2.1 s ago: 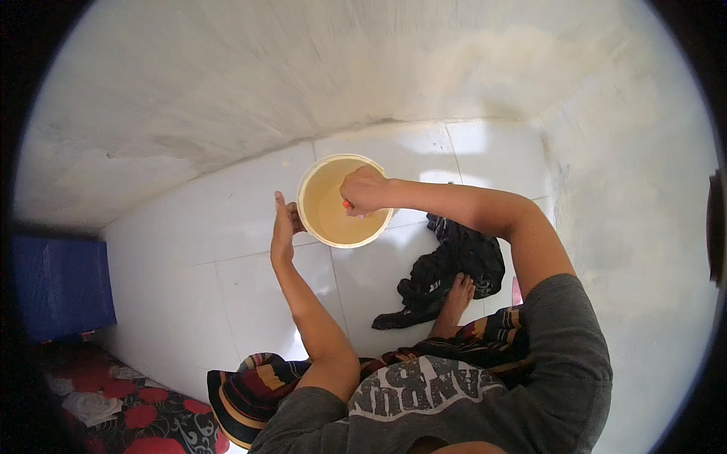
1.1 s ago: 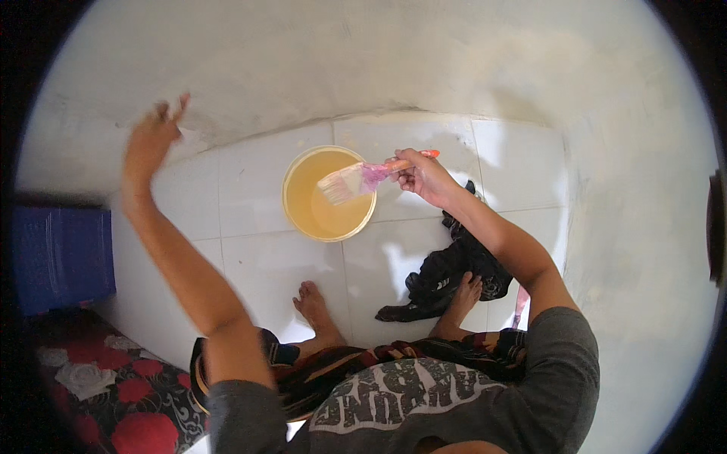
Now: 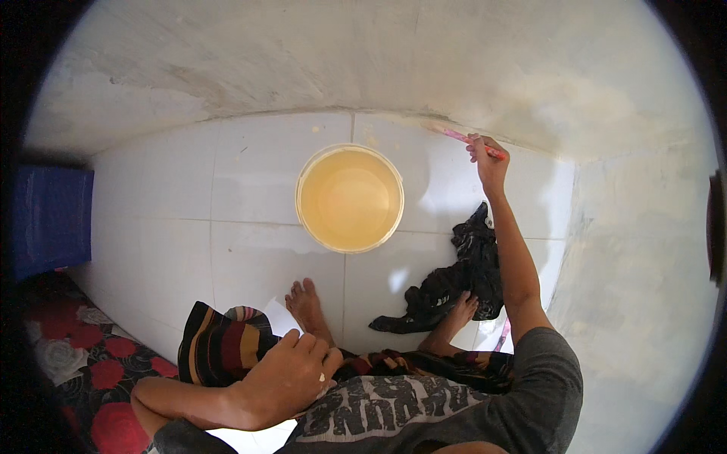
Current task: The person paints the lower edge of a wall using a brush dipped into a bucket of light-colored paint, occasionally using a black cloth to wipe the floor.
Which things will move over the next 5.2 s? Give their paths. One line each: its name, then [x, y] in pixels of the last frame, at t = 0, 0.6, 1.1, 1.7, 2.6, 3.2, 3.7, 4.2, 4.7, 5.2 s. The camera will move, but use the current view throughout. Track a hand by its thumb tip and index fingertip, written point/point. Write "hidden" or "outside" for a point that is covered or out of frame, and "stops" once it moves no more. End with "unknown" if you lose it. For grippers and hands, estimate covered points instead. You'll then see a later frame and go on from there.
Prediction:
paintbrush with orange and pink handle: [463, 138] [461, 123] [453, 126] [424, 131] [389, 124] [369, 117] [378, 122] [367, 129] [367, 127] [347, 123]
left hand: [327, 381]/[325, 356] [325, 386]/[328, 357] [324, 381]/[327, 353] [323, 385]/[330, 353] [309, 371]/[320, 350] [309, 380]/[324, 352] [311, 382]/[327, 353] [312, 374]/[322, 350] [314, 372]/[322, 352] [313, 368]/[317, 350]
right hand: [477, 135]/[470, 137] [466, 121]/[467, 123] [453, 122]/[456, 124] [423, 127]/[427, 129] [390, 121]/[394, 122] [368, 118]/[373, 119] [377, 124]/[381, 123] [366, 137]/[370, 136] [365, 138]/[365, 129] [349, 131]/[349, 125]

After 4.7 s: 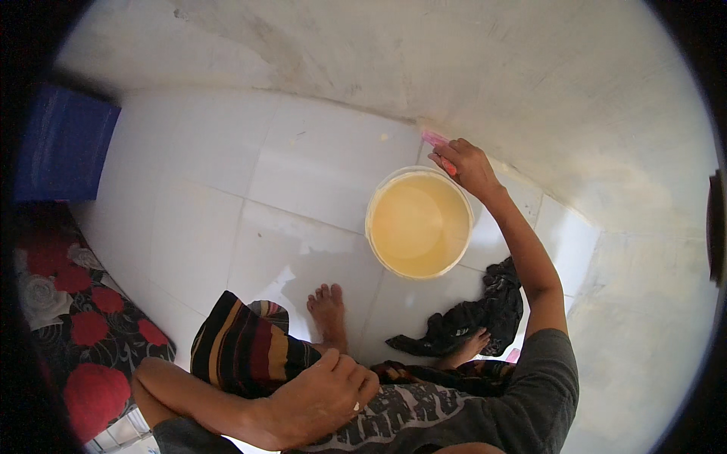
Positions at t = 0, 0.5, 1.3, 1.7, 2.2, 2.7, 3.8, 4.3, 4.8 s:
paintbrush with orange and pink handle: [438, 148] [419, 137] [410, 129] [421, 131] [407, 123] [382, 126] [366, 133] [381, 124] [365, 135]
left hand: [350, 394]/[362, 376] [353, 392]/[360, 375] [351, 394]/[360, 377] [354, 397]/[367, 375] [356, 406]/[367, 383] [351, 436]/[363, 418] [358, 416]/[363, 396] [357, 426]/[362, 405] [356, 426]/[361, 405]
right hand: [434, 158]/[436, 149] [420, 145]/[420, 139] [414, 138]/[412, 131] [424, 138]/[426, 132] [412, 128]/[412, 121] [387, 137]/[386, 126] [372, 137]/[371, 131] [384, 133]/[379, 125] [372, 141]/[368, 133]

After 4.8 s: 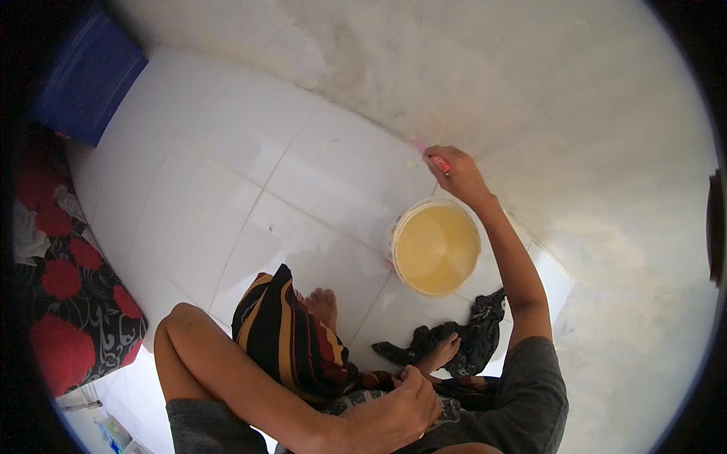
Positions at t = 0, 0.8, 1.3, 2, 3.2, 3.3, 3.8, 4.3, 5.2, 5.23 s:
paintbrush with orange and pink handle: [429, 154] [458, 114] [437, 151] [471, 177] [496, 190] [493, 202] [516, 170] [533, 150] [557, 194] [552, 194]
left hand: [413, 414]/[418, 393] [419, 413]/[423, 395] [418, 415]/[428, 395] [416, 418]/[432, 395] [408, 411]/[425, 388] [406, 411]/[425, 387] [387, 423]/[425, 387] [405, 420]/[427, 395] [404, 409]/[421, 390] [404, 408]/[422, 390]
right hand: [434, 162]/[432, 153] [459, 122]/[458, 113] [441, 158]/[440, 153] [476, 183]/[476, 175] [495, 213]/[494, 202] [492, 210]/[491, 200] [513, 189]/[516, 182] [524, 162]/[530, 154] [558, 203]/[564, 200] [553, 204]/[558, 201]

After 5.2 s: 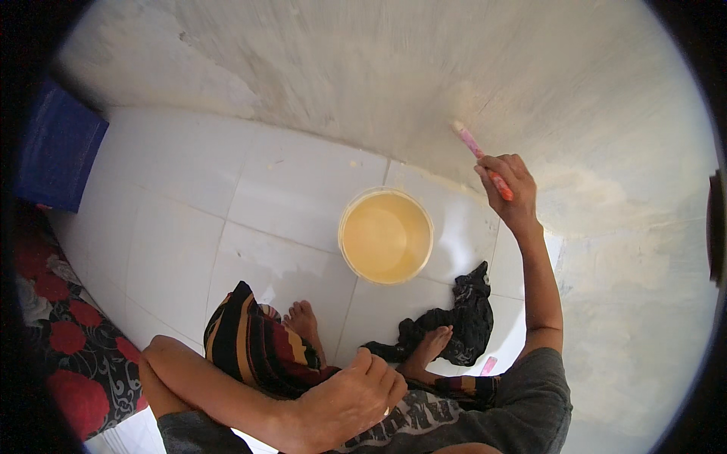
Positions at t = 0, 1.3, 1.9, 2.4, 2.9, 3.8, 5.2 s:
paintbrush with orange and pink handle: [479, 155] [478, 156] [492, 163] [522, 137] [518, 139] [479, 127] [440, 102]
left hand: [368, 396]/[382, 376] [371, 394]/[379, 372] [362, 401]/[382, 371] [367, 400]/[382, 375] [371, 395]/[383, 373] [377, 397]/[387, 379] [381, 409]/[388, 386]
right hand: [485, 165]/[488, 159] [474, 173]/[476, 163] [487, 180]/[489, 169] [518, 153]/[522, 142] [512, 157]/[516, 143] [486, 143]/[482, 132] [441, 121]/[438, 111]

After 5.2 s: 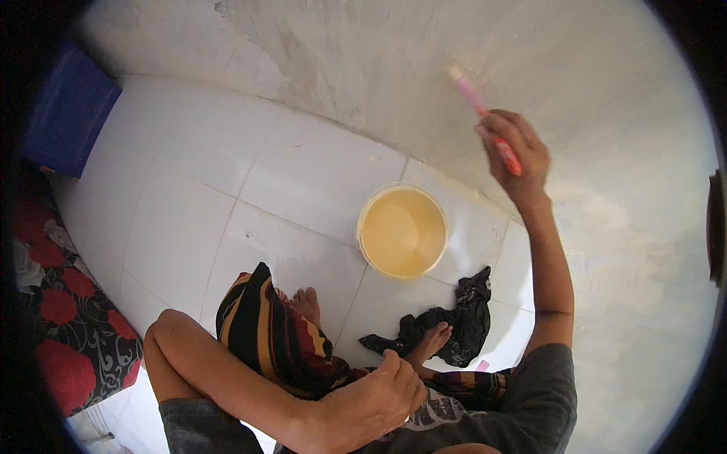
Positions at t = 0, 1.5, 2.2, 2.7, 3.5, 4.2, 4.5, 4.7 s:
paintbrush with orange and pink handle: [482, 112] [389, 140] [439, 195] [442, 242] [395, 242] [397, 237] [387, 234] [381, 233]
black cloth: [458, 322] [458, 322] [458, 322] [458, 322] [458, 322] [458, 322] [468, 313] [465, 304]
left hand: [396, 402]/[404, 380] [378, 417]/[399, 383] [382, 411]/[395, 376] [394, 397]/[404, 366] [376, 251]/[386, 224] [387, 238]/[392, 227] [372, 232]/[376, 221] [365, 230]/[370, 220]
right hand: [479, 130]/[480, 121] [397, 145]/[392, 137] [453, 195]/[450, 189] [450, 245]/[447, 238] [394, 246]/[404, 242] [464, 273]/[474, 270] [481, 262]/[490, 254] [476, 235]/[485, 227]

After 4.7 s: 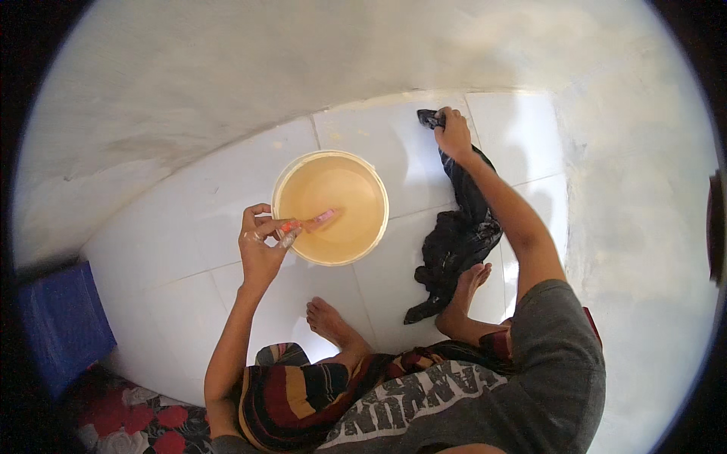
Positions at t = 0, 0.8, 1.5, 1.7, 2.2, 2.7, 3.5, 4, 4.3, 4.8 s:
black cloth: [466, 222] [477, 205] [463, 208] [466, 209] [455, 209] [448, 208] [460, 202] [463, 203] [458, 200] [451, 201]
left hand: [294, 233]/[290, 221] [286, 238]/[282, 228] stops
right hand: [436, 130]/[439, 114] [439, 129]/[449, 118] [423, 137]/[433, 122] [442, 154]/[454, 147] [457, 138]/[464, 128] [476, 139]/[479, 134] [441, 136]/[454, 119] [430, 138]/[437, 120] [420, 142]/[424, 119] [402, 141]/[402, 119]

